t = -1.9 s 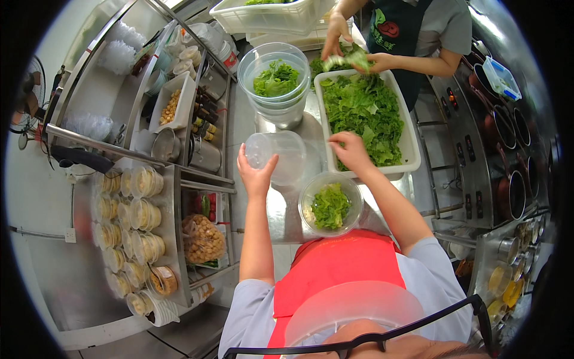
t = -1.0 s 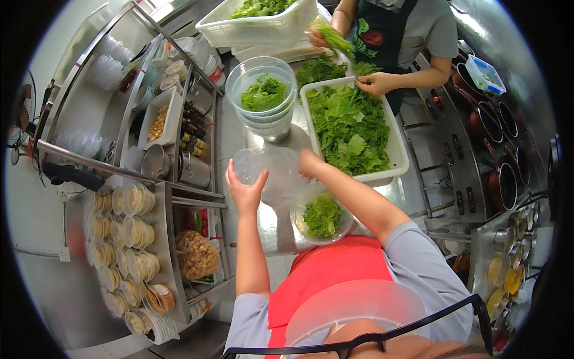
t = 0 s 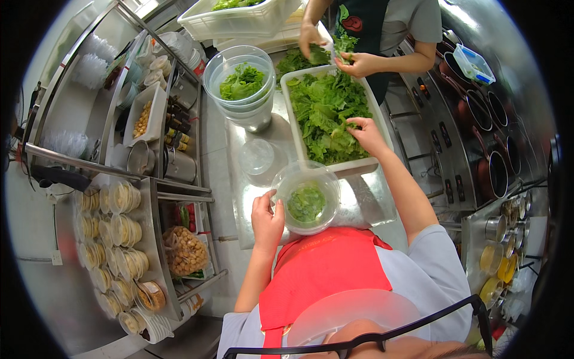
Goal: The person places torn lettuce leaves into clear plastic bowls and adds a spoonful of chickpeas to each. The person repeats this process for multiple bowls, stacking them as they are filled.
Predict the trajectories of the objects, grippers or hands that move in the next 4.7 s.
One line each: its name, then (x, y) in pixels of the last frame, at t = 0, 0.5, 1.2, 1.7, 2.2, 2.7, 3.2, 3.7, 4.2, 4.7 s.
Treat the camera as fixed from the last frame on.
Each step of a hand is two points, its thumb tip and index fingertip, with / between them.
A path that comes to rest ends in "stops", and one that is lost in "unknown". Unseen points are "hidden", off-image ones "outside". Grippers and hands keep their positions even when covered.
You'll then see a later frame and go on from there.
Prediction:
handful of lettuce leaves: (342, 135) (305, 207) (309, 204) (309, 206) (306, 207) (308, 194) (306, 201) stops
left hand: (279, 202)/(274, 192) (283, 202)/(279, 192) (285, 204)/(280, 193) (286, 203)/(281, 191) (284, 200)/(281, 190) (288, 201)/(273, 185) (280, 194)/(270, 182) (259, 184)/(251, 173) (272, 161)/(240, 144) (261, 166)/(229, 153)
right hand: (346, 129)/(344, 123) (319, 196)/(307, 189) (315, 195)/(306, 185) (313, 198)/(306, 196) (305, 209)/(303, 205) (314, 162)/(312, 163) (318, 46)/(318, 43) (316, 72)/(314, 69) (329, 123)/(325, 115) (347, 118)/(346, 113)

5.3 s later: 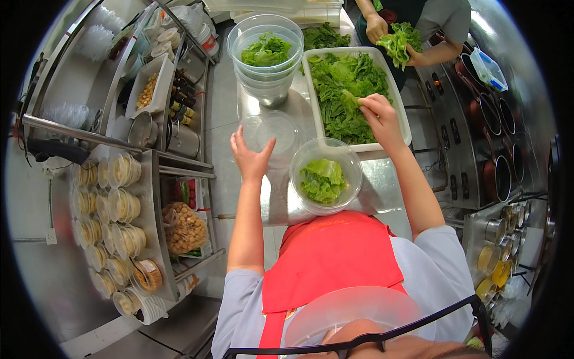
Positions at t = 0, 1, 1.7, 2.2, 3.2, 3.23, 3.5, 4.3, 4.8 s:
clear plastic bowl: (270, 139) (338, 171) (334, 175) (329, 177) (329, 177) (329, 177) (329, 177) hidden hidden
clear plastic bowl: hidden (277, 138) (277, 138) (277, 138) (245, 134) (243, 134) (248, 141) (335, 179) (350, 166)
clear plastic bowl: hidden hidden hidden hidden (247, 141) (245, 141) (253, 145) (221, 166) (249, 181)
handful of lettuce leaves: (353, 104) (384, 107) (331, 173) (331, 180) (331, 180) (331, 180) (331, 180) hidden hidden
torn lettuce leaf: hidden hidden hidden hidden (235, 137) (234, 143) (241, 149) (344, 184) (361, 163)
left hand: (273, 140)/(240, 126) (306, 179)/(299, 167) (303, 182)/(298, 169) (288, 174)/(281, 162) (217, 159)/(238, 135) (216, 160)/(237, 134) (220, 165)/(239, 135) (199, 195)/(230, 160) (203, 205)/(243, 167)
right hand: (359, 113)/(356, 107) (376, 111)/(373, 104) (330, 193)/(323, 188) (353, 118)/(347, 95) (268, 142)/(258, 128) (262, 150)/(254, 139) (273, 182)/(275, 178) (343, 221)/(338, 214) (363, 111)/(360, 101)

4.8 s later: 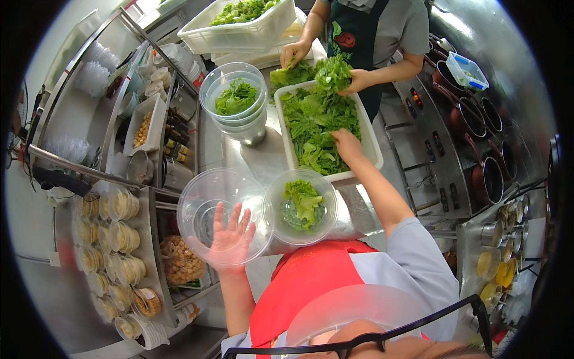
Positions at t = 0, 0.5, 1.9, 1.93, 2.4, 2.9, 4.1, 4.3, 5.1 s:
clear plastic bowl: (225, 216) (198, 214) (317, 211) (317, 216) (265, 221) (238, 204) (287, 201) (288, 199) (271, 203)
large lettuce leaf: (325, 144) (331, 143) (314, 148) (314, 148) hidden hidden hidden hidden hidden
handful of lettuce leaves: hidden hidden hidden hidden hidden hidden (297, 141) (258, 198) (262, 199)
left hand: (187, 237)/(220, 204) (170, 238)/(199, 200) (236, 195)/(251, 185) (236, 194)/(251, 187) (236, 209)/(239, 206) (216, 202)/(220, 196) (244, 201)/(238, 189) (244, 199)/(237, 187) (232, 203)/(226, 191)
right hand: (335, 140)/(331, 131) (346, 150)/(358, 160) (325, 180)/(323, 172) (324, 186)/(322, 178) (331, 151)/(327, 136) (330, 151)/(327, 147) (313, 135)/(306, 124) (281, 197)/(262, 189) (349, 136)/(349, 124)

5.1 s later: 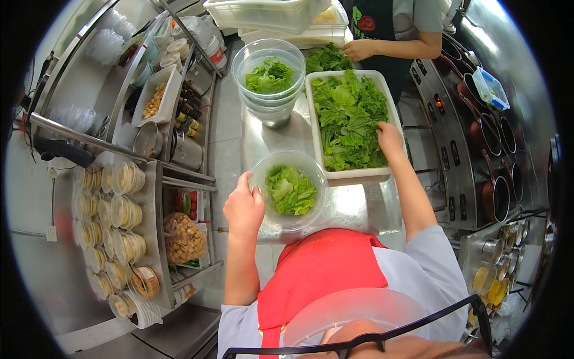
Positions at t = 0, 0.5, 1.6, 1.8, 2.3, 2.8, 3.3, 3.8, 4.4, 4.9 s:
clear plastic bowl: (287, 190) (295, 188) (291, 189) (290, 188) (284, 186) (290, 183) (268, 150) (279, 141) stops
clear tub of chickpeas: (144, 281) (144, 281) (144, 281) (144, 281) (144, 281) (144, 281) (144, 281) (140, 281) (149, 283) (190, 276)
handful of lettuce leaves: (291, 189) (291, 189) (291, 189) (291, 189) (291, 189) (291, 189) (266, 155) (276, 146) stops
left hand: (255, 189)/(249, 175) (263, 186)/(256, 170) (259, 187)/(252, 172) (258, 186)/(251, 172) (254, 188)/(246, 174) (258, 184)/(249, 169) (245, 153)/(232, 146) (147, 284)/(158, 281) (154, 290)/(157, 284) (196, 298)/(192, 289)
right hand: (377, 133)/(378, 120) (309, 187)/(297, 176) (378, 144)/(378, 131) (381, 139)/(378, 131) (347, 133)/(349, 130) (319, 175)/(317, 172) (316, 215)/(313, 201) (346, 243)/(352, 246) (325, 250)/(330, 247) (320, 255)/(318, 249)

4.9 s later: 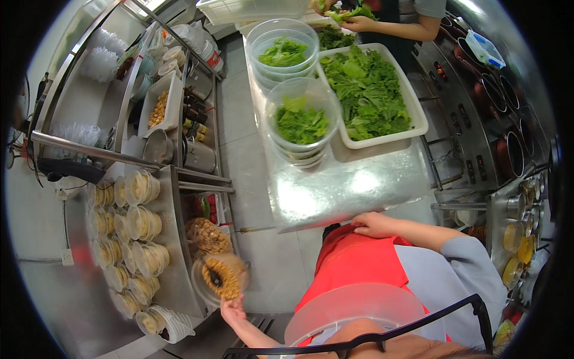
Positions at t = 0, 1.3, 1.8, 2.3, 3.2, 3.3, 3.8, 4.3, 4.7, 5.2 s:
clear plastic bowl: hidden hidden hidden (298, 123) (298, 123) (298, 123) (302, 123) (327, 174) (338, 189) (338, 189)
clear plastic bowl: hidden hidden (292, 122) (296, 121) (334, 189) (337, 188) (342, 189) (342, 189) hidden hidden
clear plastic bowl: (301, 114) (301, 114) (328, 197) (334, 190) hidden hidden hidden hidden hidden hidden
clear tub of chickpeas: (221, 278) (395, 174) stops
black spoon: (213, 275) (377, 188) (392, 178) (383, 187) (382, 187) (383, 189) (385, 170) (398, 186) (378, 175) (392, 191)
handful of lettuce leaves: hidden hidden hidden hidden (303, 129) (303, 129) (303, 129) (331, 176) (340, 191) (340, 191)
torn lettuce leaf: hidden hidden (296, 125) (296, 125) (336, 189) (338, 188) (341, 188) hidden hidden hidden
handful of lettuce leaves: (300, 121) (307, 119) (330, 201) (336, 191) hidden hidden hidden hidden hidden hidden
left hand: (230, 301)/(224, 292) (265, 132)/(267, 146) (302, 204)/(299, 214) (275, 132)/(274, 146) (309, 198)/(305, 208) (309, 195)/(304, 206) (278, 131)/(271, 138) (289, 181)/(287, 189) (295, 164)/(289, 174) (271, 160)/(271, 170)
right hand: (357, 231)/(353, 226) (400, 204)/(399, 197) (415, 195)/(412, 191) (402, 201)/(402, 197) (401, 201)/(401, 197) (403, 201)/(403, 198) (410, 196)/(408, 189) (417, 200)/(415, 197) (409, 199)/(408, 189) (410, 203)/(408, 200)

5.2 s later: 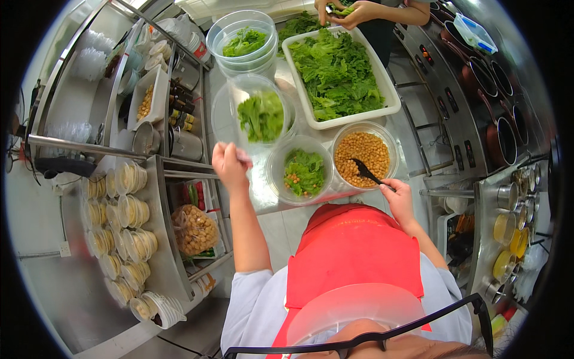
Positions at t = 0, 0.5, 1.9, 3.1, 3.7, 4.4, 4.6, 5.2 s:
clear plastic bowl: (251, 113) (299, 170) hidden hidden hidden hidden hidden hidden
clear plastic bowl: hidden hidden (269, 125) (297, 166) (297, 166) hidden hidden hidden
clear plastic bowl: hidden hidden hidden (263, 126) (212, 123) (299, 164) (299, 164) hidden
clear plastic bowl: (241, 38) (241, 38) (241, 38) (241, 38) (241, 38) (241, 38) (242, 37) (279, 154)
black spoon: (369, 174) (347, 159) (346, 157) (364, 139) (383, 167) (373, 143) (359, 175) (389, 152)
handful of lettuce leaves: (260, 116) (300, 175) hidden hidden hidden hidden hidden hidden
left hand: (232, 144)/(232, 154) (254, 148)/(253, 165) (249, 135)/(243, 145) (245, 138)/(241, 147) (198, 153)/(194, 157) (221, 78)/(221, 91) (225, 53)/(223, 67) (233, 149)/(231, 160)
right hand: (381, 186)/(380, 183) (373, 184)/(371, 172) (375, 175)/(369, 169) (385, 179)/(385, 163) (397, 179)/(395, 177) (389, 171)/(387, 162) (373, 189)/(373, 180) (412, 176)/(407, 168)

